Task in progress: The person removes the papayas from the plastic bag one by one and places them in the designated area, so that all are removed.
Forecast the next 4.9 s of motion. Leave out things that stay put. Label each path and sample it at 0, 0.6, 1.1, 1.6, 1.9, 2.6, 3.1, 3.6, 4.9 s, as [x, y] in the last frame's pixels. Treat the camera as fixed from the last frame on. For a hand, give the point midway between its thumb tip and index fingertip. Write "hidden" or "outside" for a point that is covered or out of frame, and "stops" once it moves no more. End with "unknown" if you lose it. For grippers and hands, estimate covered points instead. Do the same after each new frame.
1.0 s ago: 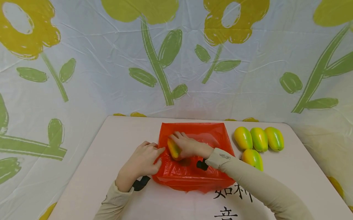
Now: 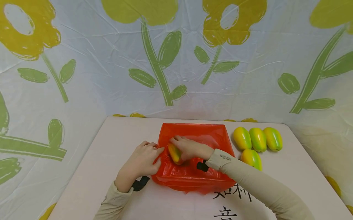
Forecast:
yellow-green papaya: [174, 152] [177, 151] [186, 143] [202, 140] [219, 139] [257, 138] [273, 149] [274, 158] [269, 164]
right hand: [173, 153] [175, 151] [186, 143] [205, 141] [224, 139] [266, 141] [280, 150] [278, 160] [271, 164]

